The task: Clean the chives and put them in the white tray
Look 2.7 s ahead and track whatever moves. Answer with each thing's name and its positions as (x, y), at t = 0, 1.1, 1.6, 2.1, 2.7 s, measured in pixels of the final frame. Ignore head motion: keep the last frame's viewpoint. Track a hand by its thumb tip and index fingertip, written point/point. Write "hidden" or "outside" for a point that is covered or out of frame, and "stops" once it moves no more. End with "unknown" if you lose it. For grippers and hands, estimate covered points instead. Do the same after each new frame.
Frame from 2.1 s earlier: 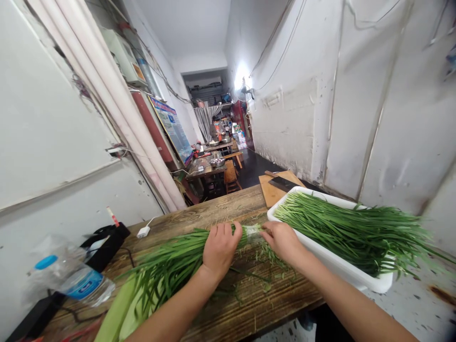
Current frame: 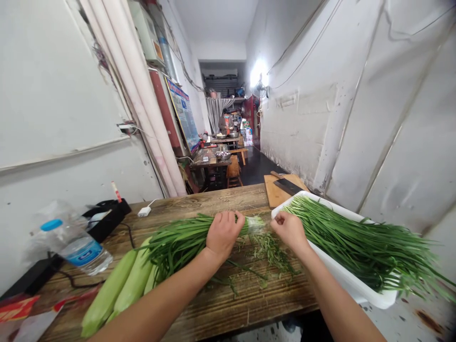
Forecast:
strip of clear plastic tape: (256, 224) (242, 223) (247, 221) (250, 217) (268, 222)
left hand: (235, 221)/(240, 216) (218, 232)/(225, 220) (214, 238)/(223, 226) (211, 240)/(220, 224) (218, 230)/(225, 215)
right hand: (275, 221)/(274, 226) (259, 211)/(261, 225) (257, 204)/(252, 206) (271, 203)/(272, 193) (303, 238)/(309, 242)

